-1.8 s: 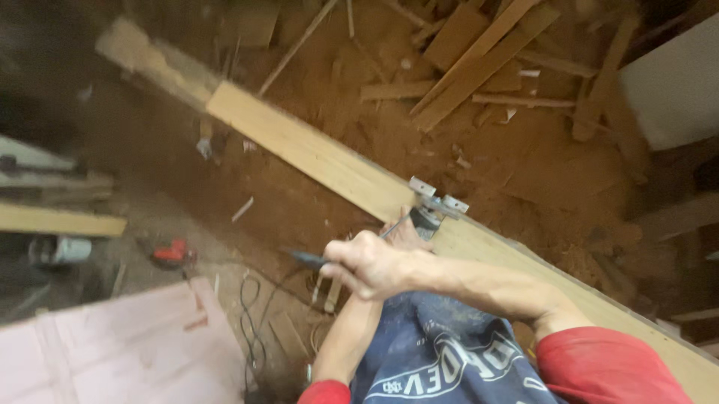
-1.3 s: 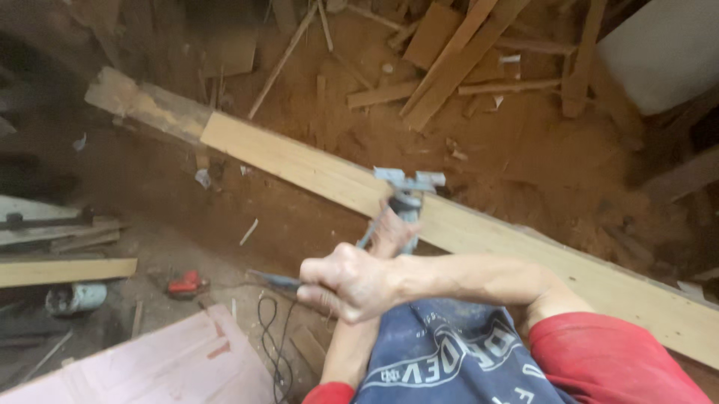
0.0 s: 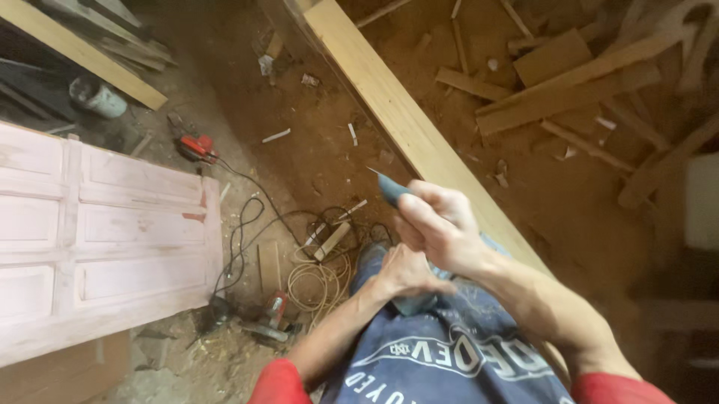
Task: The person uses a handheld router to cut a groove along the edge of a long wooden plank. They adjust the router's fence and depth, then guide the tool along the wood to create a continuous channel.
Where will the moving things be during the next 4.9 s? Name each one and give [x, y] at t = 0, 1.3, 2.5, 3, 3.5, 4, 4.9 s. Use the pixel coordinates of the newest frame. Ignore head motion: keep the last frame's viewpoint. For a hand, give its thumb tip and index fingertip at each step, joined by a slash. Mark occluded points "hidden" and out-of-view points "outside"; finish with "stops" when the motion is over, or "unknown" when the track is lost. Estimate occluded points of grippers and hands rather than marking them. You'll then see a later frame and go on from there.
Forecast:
handheld trim router with metal fence: [413, 301] [424, 254] [417, 307] [413, 311] [416, 311] [422, 307] [419, 239]
black power cord with plug: [393, 191] [521, 317] [413, 261] hidden hidden hidden hidden
left hand: [454, 293]/[437, 251] [408, 221]/[414, 246] [416, 275]/[432, 237] [418, 282]/[442, 243] [435, 286]/[454, 250] [441, 278]/[462, 247] [407, 215]/[418, 210]
right hand: [406, 196]/[408, 218] [533, 324]/[530, 341] [423, 268]/[422, 267] [423, 279]/[416, 281] [429, 283]/[429, 283] [435, 280]/[429, 277] [451, 241]/[435, 231]

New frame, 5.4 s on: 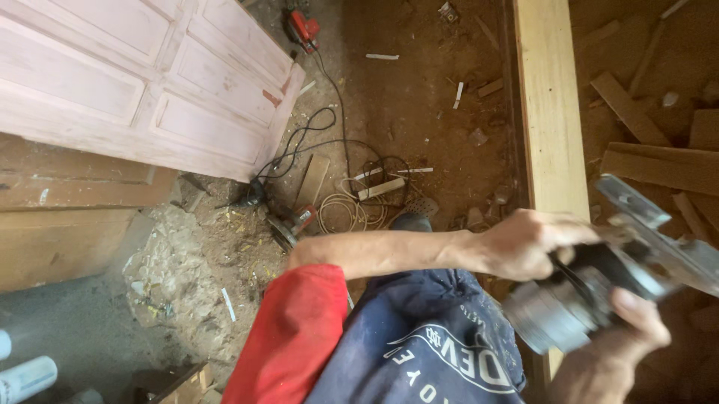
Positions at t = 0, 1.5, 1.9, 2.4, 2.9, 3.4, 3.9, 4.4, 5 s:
handheld trim router with metal fence: [595, 283] [615, 330] [524, 244] [464, 111] [561, 132] [575, 198] [593, 201] [399, 78] [290, 170]
black power cord with plug: hidden hidden hidden hidden hidden hidden hidden [498, 148] [300, 43]
left hand: [562, 252]/[601, 241] [590, 310]/[620, 289] [532, 267]/[529, 222] [467, 125]/[469, 86] [553, 142]/[605, 98] [566, 212]/[629, 193] [581, 219]/[626, 192] [385, 79]/[414, 70] [269, 179]/[278, 150]
right hand: [625, 301]/[612, 262] [592, 321]/[627, 303] [568, 249]/[538, 226] [510, 99]/[516, 97] [665, 183]/[681, 187] [642, 279]/[648, 293] [694, 253]/[707, 264] [524, 167]/[526, 168] [345, 44]/[325, 59]

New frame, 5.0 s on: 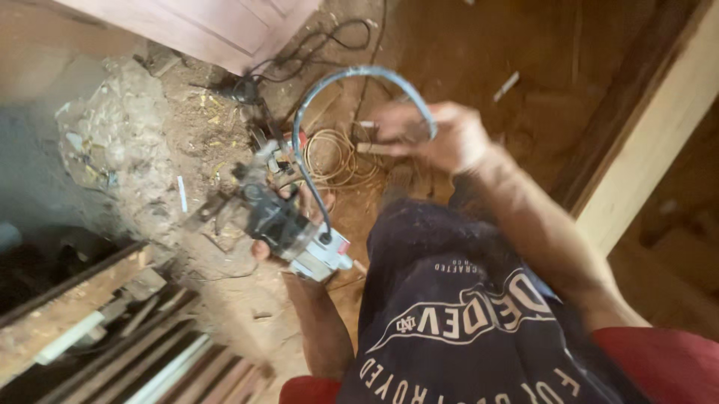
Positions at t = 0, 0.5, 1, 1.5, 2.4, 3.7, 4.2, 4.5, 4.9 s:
handheld trim router with metal fence: [286, 228] [395, 95] [502, 129] [568, 275] [450, 85] [439, 131] [438, 129] [435, 128] [432, 128]
black power cord with plug: [365, 73] outside [412, 7] outside [374, 68] [374, 115] [374, 85] [378, 106] [384, 108]
left hand: [257, 238]/[280, 188] [371, 124]/[378, 65] [521, 154]/[480, 118] [591, 287]/[583, 275] [447, 92]/[446, 88] [434, 127]/[438, 135] [433, 124]/[435, 134] [429, 124]/[431, 134] [428, 122]/[430, 133]
right hand: [421, 114]/[387, 112] [465, 77]/[455, 87] outside outside [375, 64]/[368, 63] [362, 134]/[357, 133] [374, 87]/[372, 85] [380, 105]/[376, 102] [389, 106]/[384, 104]

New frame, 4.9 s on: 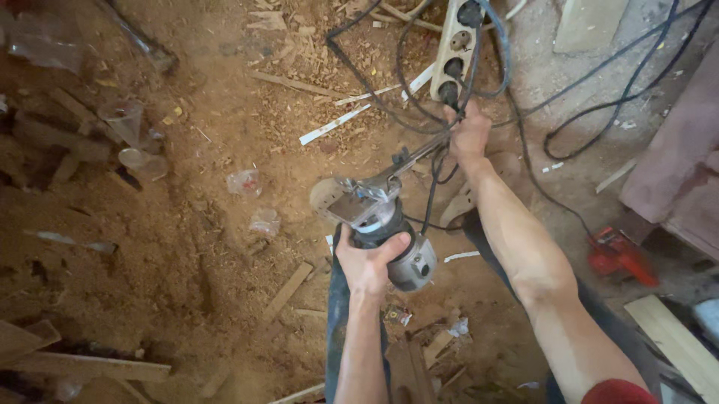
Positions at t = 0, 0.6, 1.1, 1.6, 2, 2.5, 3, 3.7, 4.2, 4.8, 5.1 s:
handheld trim router with metal fence: [382, 228] [384, 223] outside outside hidden hidden hidden outside hidden outside outside
black power cord with plug: [452, 97] [452, 90] [437, 87] [437, 87] [437, 87] [437, 87] [437, 87] [437, 87] [437, 87] [437, 87] hidden
left hand: [406, 236]/[372, 206] [408, 230]/[374, 200] outside/[409, 367] unknown
right hand: [446, 109]/[458, 102] [454, 94]/[463, 87] [608, 194]/[585, 188] unknown

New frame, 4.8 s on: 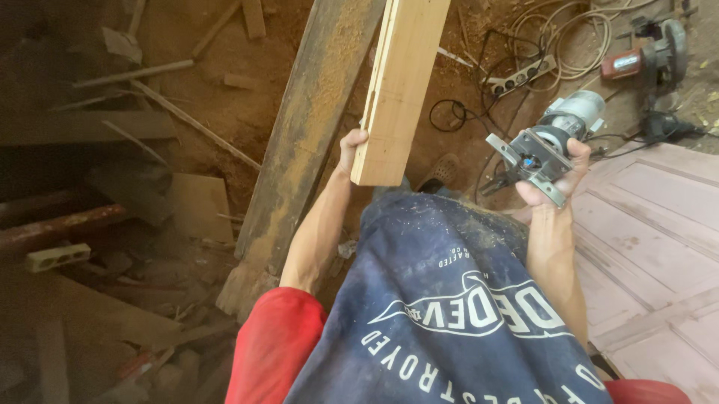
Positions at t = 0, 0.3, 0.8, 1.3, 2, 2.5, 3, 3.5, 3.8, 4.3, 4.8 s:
handheld trim router with metal fence: [553, 144] [540, 135] [520, 133] [521, 127] [482, 117] [426, 87] [431, 76] [439, 86] [430, 99] [436, 127] [440, 103]
long light wooden plank: [409, 56] outside outside outside outside outside outside outside outside [333, 28] outside
left hand: [364, 135]/[390, 128] [364, 124]/[383, 127] [340, 120]/[360, 124] [336, 120]/[339, 98] [352, 86]/[331, 67] [462, 42]/[446, 23] [466, 35]/[457, 26] [470, 39]/[468, 39] [461, 54]/[456, 48] [370, 48]/outside [339, 114]/[314, 58]
right hand: [576, 139]/[540, 128] [561, 135]/[529, 125] [540, 129]/[511, 124] [533, 131]/[504, 123] [468, 134]/[461, 113] [397, 123]/[419, 85] [398, 98]/[427, 68] [403, 110]/[428, 91] [400, 116]/[425, 97] [396, 144]/[423, 127] [398, 113]/[425, 98]

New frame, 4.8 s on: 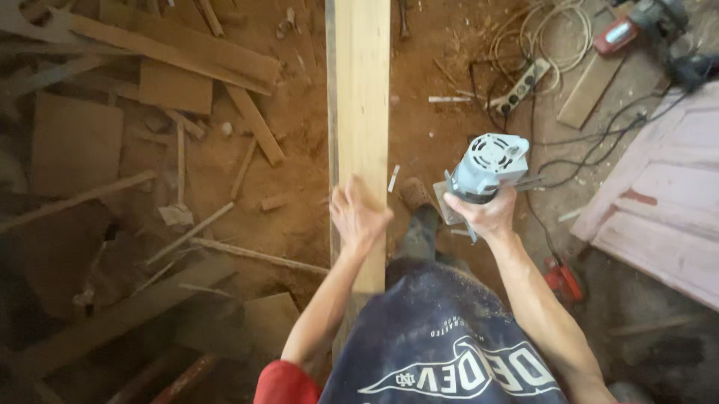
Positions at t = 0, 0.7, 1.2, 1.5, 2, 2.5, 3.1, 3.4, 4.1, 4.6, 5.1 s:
handheld trim router with metal fence: [485, 171] [427, 161] [423, 181] [406, 205] [404, 200] [410, 158] [400, 215] [400, 220] [403, 190] [486, 198] [492, 204]
long light wooden plank: [363, 107] [353, 55] [350, 111] [354, 135] [354, 135] [354, 135] [354, 135] [354, 135] [354, 135] [361, 161] [348, 178]
left hand: [385, 208]/[347, 172] [359, 144]/[336, 132] [359, 149]/[344, 138] [356, 149]/[341, 138] [358, 150]/[341, 139] [358, 148]/[341, 137] [358, 148]/[340, 136] [358, 149]/[340, 138] [358, 146]/[340, 136] [390, 211]/[348, 180] [370, 229]/[335, 178]
right hand: [448, 195]/[467, 171] [397, 188]/[411, 163] [388, 203]/[410, 173] [374, 212]/[387, 192] [372, 202]/[392, 180] [374, 165]/[384, 151] [370, 212]/[386, 194] [369, 214]/[392, 191] [368, 182]/[395, 156] [448, 208]/[469, 197] [455, 214]/[481, 201]

